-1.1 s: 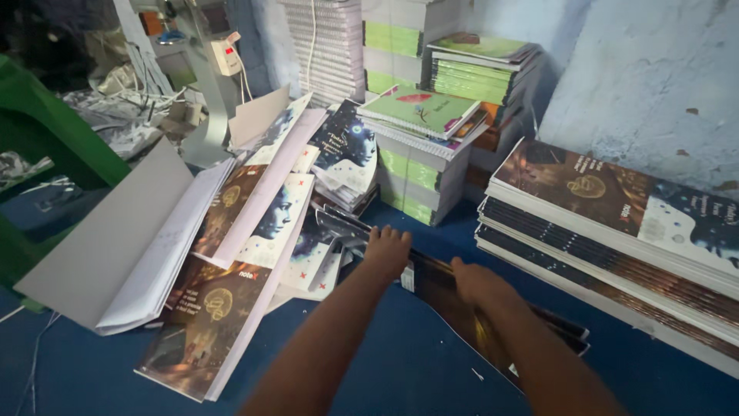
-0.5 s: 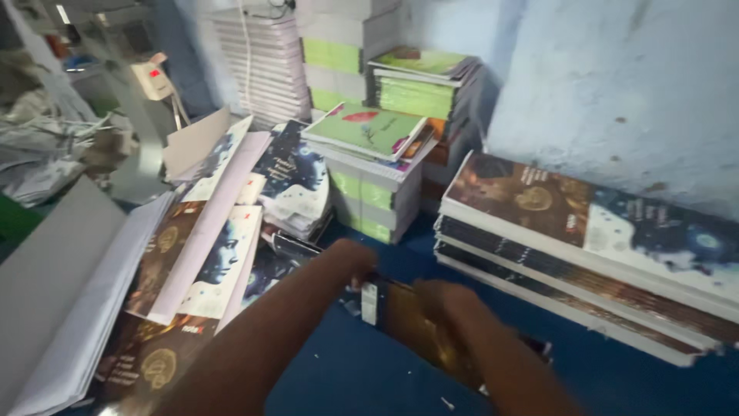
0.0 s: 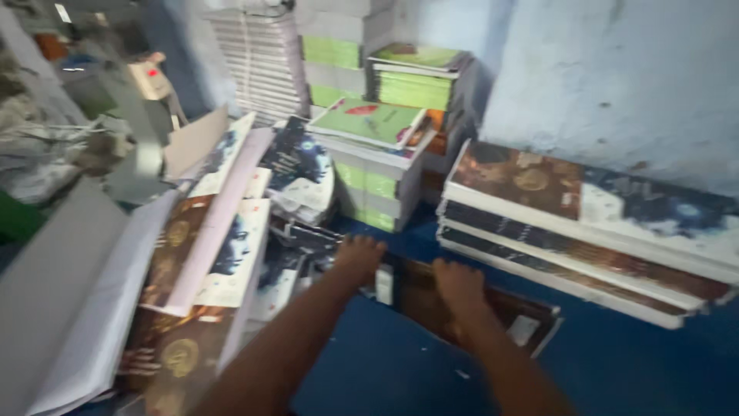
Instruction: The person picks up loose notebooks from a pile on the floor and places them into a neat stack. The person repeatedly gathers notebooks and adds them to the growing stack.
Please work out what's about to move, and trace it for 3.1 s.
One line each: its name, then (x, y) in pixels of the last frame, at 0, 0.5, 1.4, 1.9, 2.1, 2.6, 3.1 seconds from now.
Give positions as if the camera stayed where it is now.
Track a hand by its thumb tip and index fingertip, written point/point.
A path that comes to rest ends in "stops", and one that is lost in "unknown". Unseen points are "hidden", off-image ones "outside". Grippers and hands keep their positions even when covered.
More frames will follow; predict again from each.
left hand: (374, 267)/(380, 248) (378, 254)/(382, 242) (383, 255)/(386, 242) (367, 261)/(381, 238) (364, 261)/(375, 237) (222, 247)/(208, 240) (212, 259)/(211, 258)
right hand: (442, 271)/(443, 269) (434, 284)/(444, 264) (435, 279)/(440, 261) (427, 287)/(438, 264) stops

